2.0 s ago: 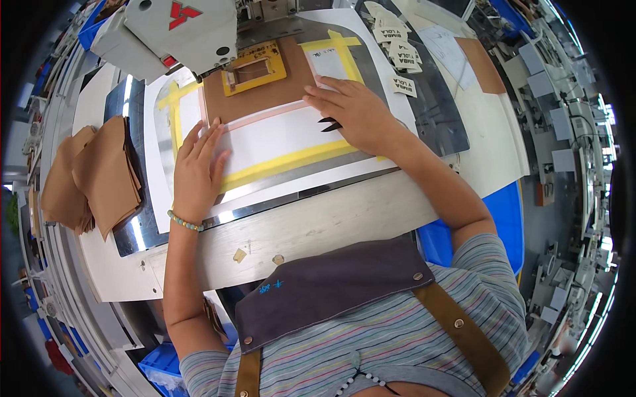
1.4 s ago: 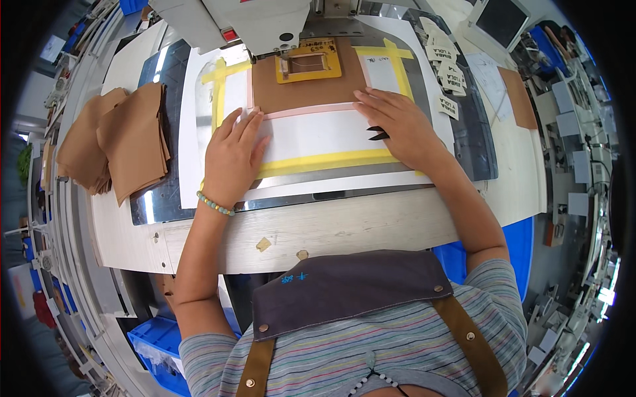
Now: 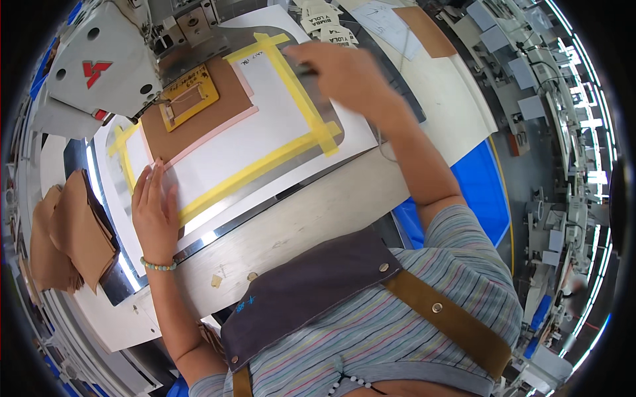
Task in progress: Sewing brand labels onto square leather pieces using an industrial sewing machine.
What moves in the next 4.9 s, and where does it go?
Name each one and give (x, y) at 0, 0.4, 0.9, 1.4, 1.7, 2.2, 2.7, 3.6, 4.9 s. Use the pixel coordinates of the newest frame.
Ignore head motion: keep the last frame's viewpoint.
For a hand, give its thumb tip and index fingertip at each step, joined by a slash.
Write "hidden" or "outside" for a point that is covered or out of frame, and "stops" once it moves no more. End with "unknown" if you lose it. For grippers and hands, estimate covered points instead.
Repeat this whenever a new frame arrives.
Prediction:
white brand label: hidden (327, 64) (177, 108) (181, 103) (186, 100) (182, 104) (183, 104) (180, 89) (167, 110)
black thread snips: (308, 68) (339, 67) hidden hidden hidden hidden hidden hidden hidden
left hand: (167, 187)/(160, 161) (173, 187)/(162, 160) (180, 174)/(173, 145) (187, 135)/(179, 112) (189, 131)/(183, 107) (167, 146)/(164, 128) (164, 165)/(163, 145) (161, 161)/(158, 135) (174, 136)/(174, 114)
right hand: (315, 75)/(292, 56) (343, 72)/(337, 61) (204, 106)/(197, 104) (221, 99)/(204, 97) (223, 95)/(206, 95) (215, 101)/(187, 107) (216, 99)/(188, 106) (211, 90)/(194, 91) (278, 38)/(265, 37)

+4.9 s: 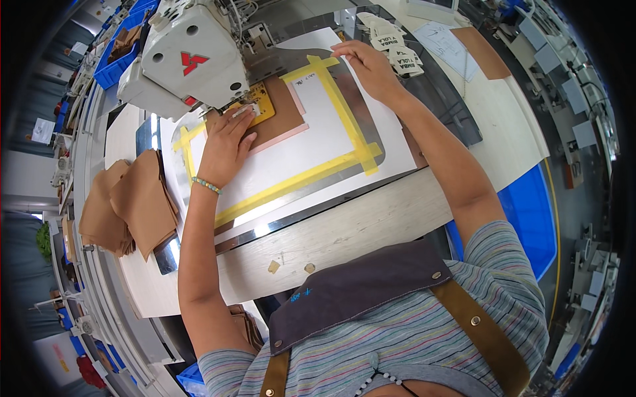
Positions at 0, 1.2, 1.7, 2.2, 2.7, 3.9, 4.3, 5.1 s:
brown leather piece: (260, 115) (260, 115) (260, 111) (272, 108) (267, 116) (262, 146) (190, 215) (153, 334)
white brand label: (248, 110) (246, 104) (246, 104) (264, 101) (265, 101) (271, 151) (193, 196) (160, 327)
black thread snips: hidden hidden hidden hidden hidden (305, 166) (263, 120) (320, 101)
left hand: (252, 134)/(252, 115) (216, 131)/(207, 120) (223, 134)/(216, 125) (237, 126)/(230, 125) (243, 127)/(235, 143) (248, 155)/(246, 171) (184, 226)/(188, 220) (166, 346)/(161, 336)
right hand: (347, 56)/(335, 54) (346, 62)/(333, 61) (343, 63)/(330, 61) (293, 110)/(270, 106) (559, 306)/(545, 320) (300, 166)/(293, 159) (259, 130)/(256, 115) (305, 112)/(306, 103)

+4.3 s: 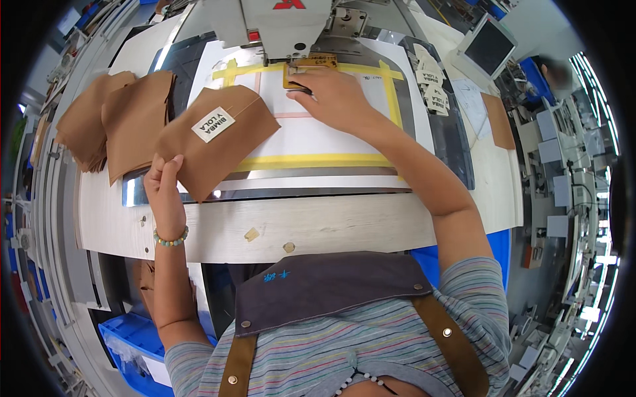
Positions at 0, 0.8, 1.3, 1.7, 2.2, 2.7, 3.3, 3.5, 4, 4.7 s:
brown leather piece: (216, 136) (98, 265) (138, 296) (138, 296) (138, 296) (138, 296) hidden hidden hidden hidden
white brand label: (213, 124) (104, 263) (143, 301) (143, 301) (143, 301) (143, 301) hidden hidden hidden hidden
black thread snips: (300, 90) (355, 99) (354, 100) (343, 110) (339, 111) (338, 111) (337, 111) (339, 111) (343, 109) (267, 144)
brown leather piece: (134, 121) (134, 121) (134, 121) (134, 121) (134, 121) (134, 121) (136, 124) (138, 122) (135, 115) (190, 110)
brown leather piece: hidden hidden hidden hidden hidden hidden hidden hidden (155, 138) (225, 132)
left hand: (173, 159)/(180, 154) (99, 288)/(97, 275) (123, 295)/(114, 298) unknown
right hand: (293, 97)/(294, 84) (338, 102)/(340, 95) (334, 103)/(335, 96) (330, 113)/(330, 102) (330, 118)/(329, 105) unknown

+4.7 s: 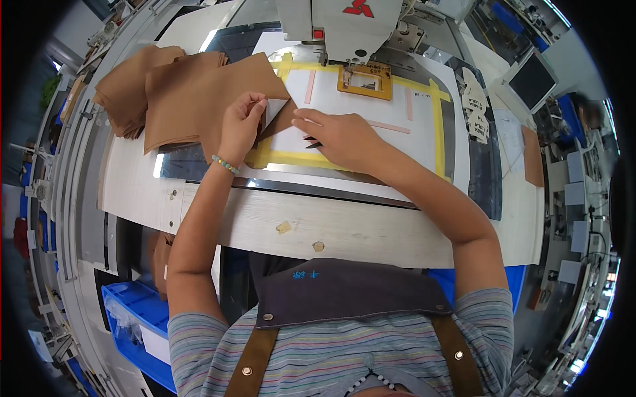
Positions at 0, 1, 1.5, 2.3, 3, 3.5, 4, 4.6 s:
black thread snips: (314, 142) (331, 130) (319, 105) (336, 114) (363, 124) (336, 124) (402, 132) (408, 155)
brown leather piece: (241, 94) (273, 90) (275, 82) (287, 78) (324, 82) (288, 85) (369, 89) (364, 93)
brown leather piece: (273, 123) (276, 128) (268, 125) (268, 125) (263, 96) (244, 106) stops
left hand: (262, 101)/(266, 103) (271, 133)/(276, 111) (247, 122)/(260, 106) (256, 117)/(264, 107) (273, 97)/(280, 92) (247, 123)/(253, 115) (316, 110)/(324, 103) (308, 131)/(318, 110)
right hand: (321, 139)/(302, 125) (336, 124)/(329, 115) (328, 106)/(321, 97) (346, 111)/(340, 105) (373, 119)/(368, 115) (347, 118)/(344, 115) (415, 130)/(410, 123) (409, 148)/(399, 126)

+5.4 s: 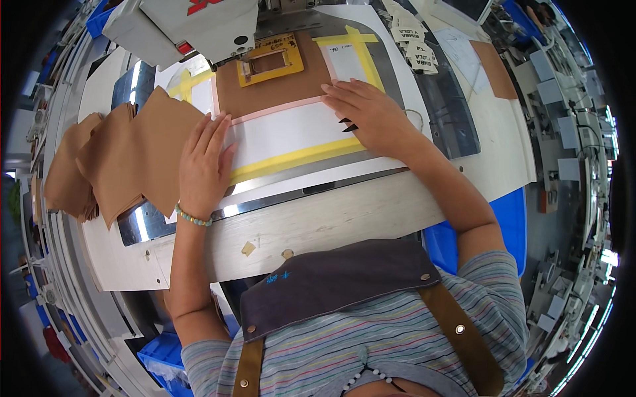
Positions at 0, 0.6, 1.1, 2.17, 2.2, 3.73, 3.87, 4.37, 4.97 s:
black thread snips: (349, 125) (353, 126) (447, 48) (269, 42) (269, 42) (291, 82) (283, 81) hidden hidden
white brand label: hidden hidden (432, 44) (272, 69) (272, 69) (266, 71) (259, 71) (262, 62) (271, 56)
left hand: (230, 145)/(229, 120) (230, 147)/(230, 123) (227, 146)/(227, 122) (259, 111)/(255, 81) (260, 109)/(256, 79) (205, 233)/(207, 185) unknown
right hand: (346, 117)/(327, 98) (353, 116)/(333, 101) (436, 50)/(433, 39) (270, 58)/(273, 55) (270, 59)/(274, 55) (301, 77)/(272, 76) (292, 77)/(260, 76) (287, 67)/(263, 65) (323, 68)/(294, 59)

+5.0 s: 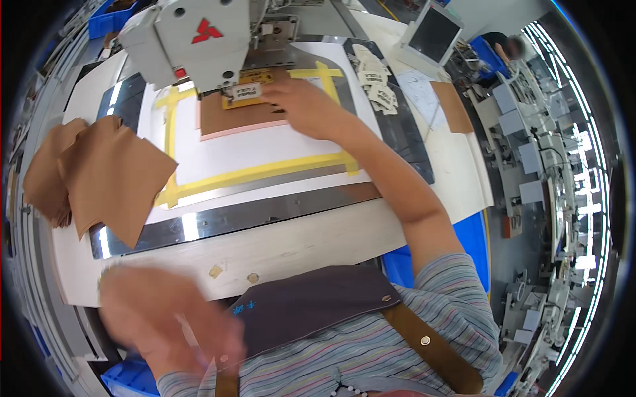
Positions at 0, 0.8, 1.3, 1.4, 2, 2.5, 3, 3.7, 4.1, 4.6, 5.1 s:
black thread snips: hidden hidden hidden hidden (305, 101) (303, 102) (260, 112) (252, 112) (270, 111) (291, 110) (288, 121)
brown leather piece: (243, 105) (243, 105) (243, 105) (243, 105) (243, 105) (224, 108) (239, 114) (156, 195) (149, 212) (94, 325) (155, 338)
white brand label: (245, 92) (222, 106) (222, 107) (223, 106) (218, 97) (218, 97) (241, 99) (160, 164) (163, 180) (89, 319) (159, 345)
left hand: (166, 365)/(197, 347) (219, 132)/(222, 110) (219, 126)/(223, 112) (217, 126)/(224, 111) (185, 114)/(182, 99) (194, 125)/(190, 107) (214, 120)/(194, 105) (138, 210)/(127, 177) (137, 220)/(136, 202) (98, 345)/(84, 348) (165, 351)/(158, 360)
right hand: (290, 106)/(265, 96) (303, 101)/(290, 91) (305, 99)/(289, 91) (305, 101)/(290, 92) (304, 100)/(288, 93) (302, 105)/(287, 96) (262, 114)/(244, 104) (248, 125)/(248, 111) (219, 137)/(220, 129) (276, 117)/(277, 105) (274, 126)/(273, 116)

